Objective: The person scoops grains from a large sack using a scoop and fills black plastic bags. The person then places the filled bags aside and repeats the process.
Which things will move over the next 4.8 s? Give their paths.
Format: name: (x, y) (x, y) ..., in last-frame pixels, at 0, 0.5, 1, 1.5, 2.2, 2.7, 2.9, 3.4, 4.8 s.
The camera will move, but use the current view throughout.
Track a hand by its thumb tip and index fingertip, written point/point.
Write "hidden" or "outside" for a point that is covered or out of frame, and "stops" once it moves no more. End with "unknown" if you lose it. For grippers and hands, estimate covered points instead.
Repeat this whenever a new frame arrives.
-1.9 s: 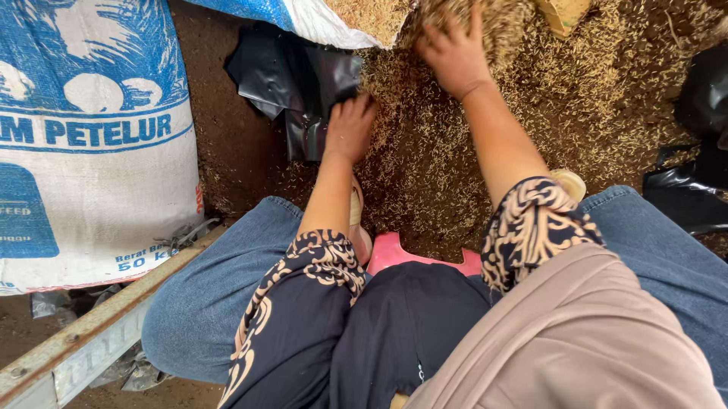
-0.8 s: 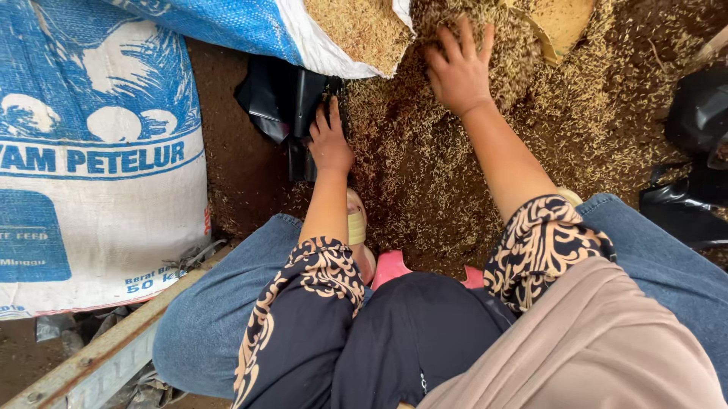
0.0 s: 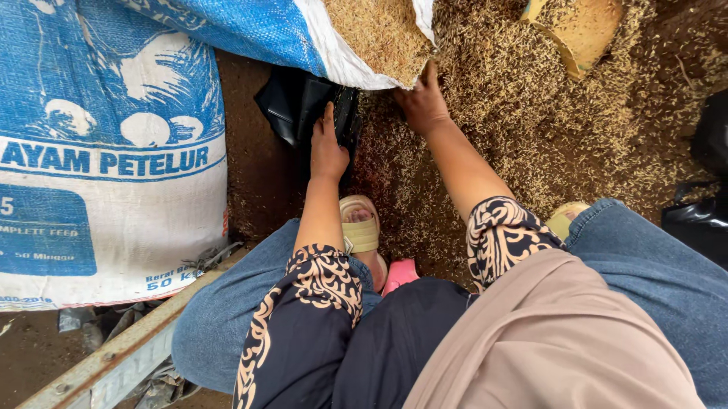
black plastic bag: (332, 102) (352, 108) stops
left hand: (339, 147)/(329, 100) (420, 146)/(392, 109) (444, 143)/(424, 103) (437, 127)/(415, 94) (446, 109)/(434, 89) (468, 120)/(436, 112) (465, 109)/(441, 104) (438, 92)/(427, 81) (411, 93)/(434, 79)
right hand: (403, 113)/(394, 89) (495, 94)/(529, 72) (481, 105)/(523, 90) (502, 122)/(527, 99) (527, 87)/(520, 78) (491, 112)/(520, 100) (480, 105)/(505, 99) (499, 68)/(510, 65) (431, 100)/(434, 82)

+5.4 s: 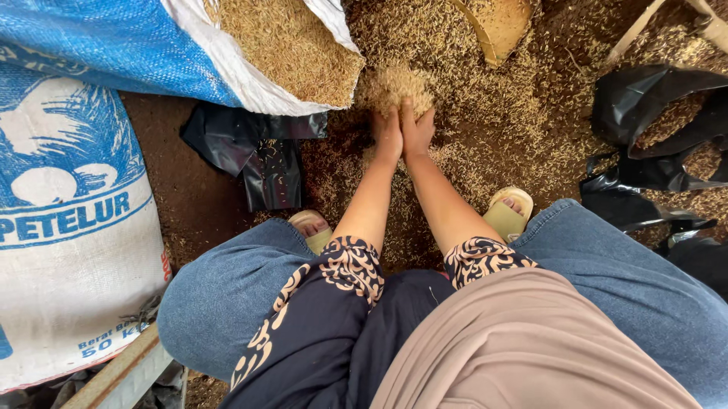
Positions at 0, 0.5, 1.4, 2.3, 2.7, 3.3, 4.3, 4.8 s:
left hand: (390, 105)/(379, 103) (378, 124)/(356, 124) (383, 122)/(370, 103) (383, 93)/(389, 88) (384, 98)/(394, 98) (366, 118)/(349, 117) (391, 95)/(371, 98) (368, 109)/(355, 113)
right hand: (405, 101)/(433, 105) (429, 104)/(451, 108) (429, 119)/(457, 109) (420, 88)/(421, 81) (357, 70)/(344, 58) (390, 102)/(389, 83) (442, 74)/(450, 89) (462, 78)/(475, 83)

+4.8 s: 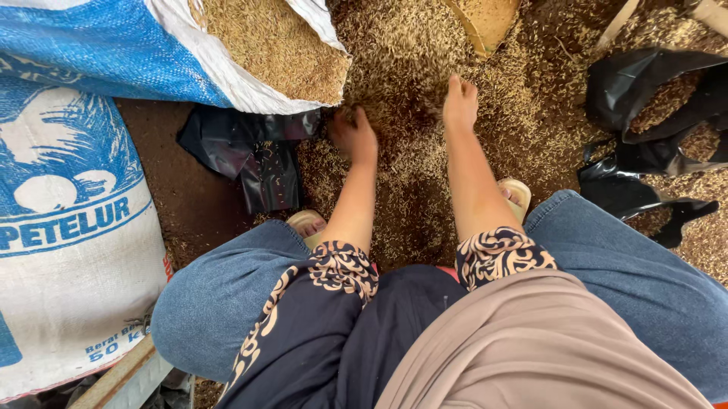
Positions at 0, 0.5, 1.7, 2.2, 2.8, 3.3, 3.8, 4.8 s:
left hand: (359, 106)/(347, 111) (364, 90)/(366, 96) (372, 89)/(352, 94) (383, 79)/(366, 88) (313, 106)/(326, 88) (318, 98)/(336, 79) (377, 105)/(364, 92) (382, 102)/(364, 100)
right hand: (451, 71)/(465, 75) (433, 79)/(438, 87) (437, 68)/(457, 80) (432, 56)/(468, 59) (313, 68)/(302, 46) (340, 98)/(339, 76) (404, 107)/(399, 99) (424, 87)/(444, 92)

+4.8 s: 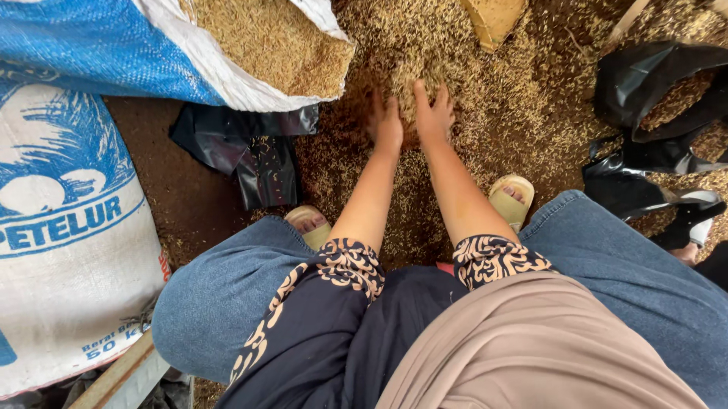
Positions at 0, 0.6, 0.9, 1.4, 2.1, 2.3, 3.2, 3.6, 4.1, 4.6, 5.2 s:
black plastic bag: (284, 122) (284, 122) (284, 122) (284, 122) (284, 122) (284, 122) (295, 124) (299, 124) (352, 150) (392, 147) (361, 171)
left hand: (385, 96)/(365, 94) (384, 110)/(375, 117) (385, 99)/(369, 89) (382, 112)/(366, 102) (394, 123)/(382, 90) (399, 117)/(378, 81) (308, 143)/(286, 110) (313, 127)/(313, 127) (342, 129)/(339, 116) (344, 139)/(339, 131) (378, 138)/(375, 115)
right hand: (428, 81)/(448, 86) (430, 103)/(439, 111) (424, 83)/(453, 73) (425, 90)/(441, 76) (407, 101)/(399, 76) (402, 66)/(394, 41) (388, 87)/(382, 82) (358, 118)/(368, 116) (370, 112)/(378, 70) (420, 110)/(437, 83) (396, 126)/(390, 114)

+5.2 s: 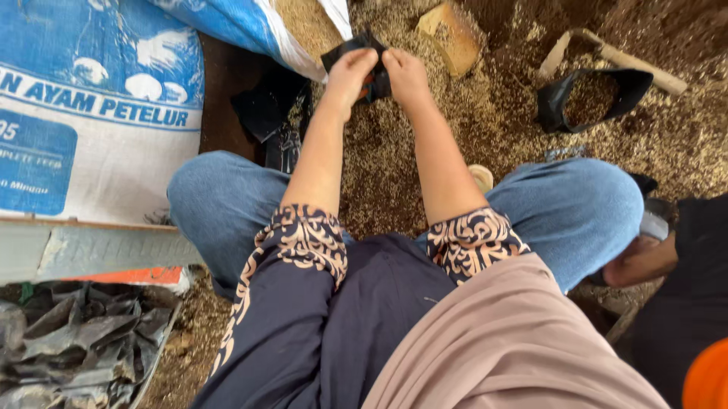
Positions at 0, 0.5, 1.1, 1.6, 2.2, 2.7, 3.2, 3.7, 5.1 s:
black plastic bag: (362, 66) (383, 23) (375, 13) (399, 17) (397, 36) (394, 22) (392, 46) (395, 59) (398, 90)
left hand: (373, 44)/(374, 50) (378, 19)/(384, 21) (379, 26)/(385, 27) (353, 18)/(354, 20) (364, 29)/(364, 24) (376, 31)/(375, 30) (380, 52)/(370, 41) (360, 58)/(359, 50) (367, 80)/(362, 73)
right hand: (385, 49)/(382, 48) (386, 28)/(391, 26) (387, 21)/(393, 14) (450, 17)/(449, 13) (432, 53)/(434, 36) (406, 44)/(403, 42) (404, 33)/(417, 27) (439, 70)/(436, 61) (424, 100)/(435, 76)

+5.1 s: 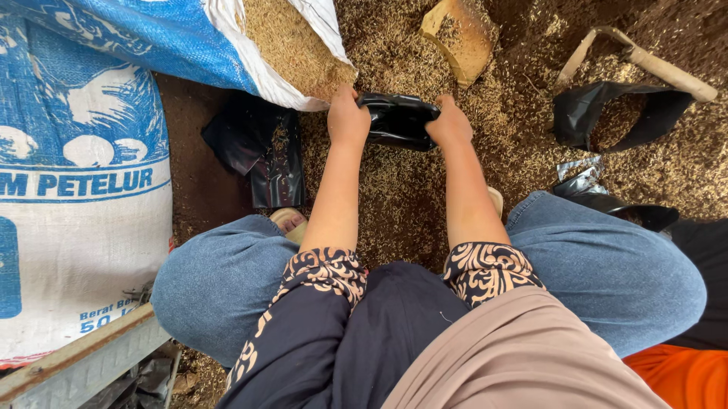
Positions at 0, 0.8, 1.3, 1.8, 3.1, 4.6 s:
black plastic bag: (398, 120) (401, 138) (350, 135) (338, 149) (324, 152) (326, 167)
yellow plastic scoop: (460, 38) (460, 38) (460, 38) (454, 35) (474, 115) (430, 126)
left hand: (359, 107)/(353, 99) (371, 140)/(357, 121) (322, 123)/(303, 120) (327, 123)/(303, 128) (399, 81)/(373, 57) (324, 149)/(326, 126)
right hand: (428, 129)/(440, 98) (387, 135)/(394, 119) (379, 108)/(367, 107) (456, 74)/(454, 69) (488, 108)/(518, 109) (438, 133)/(449, 132)

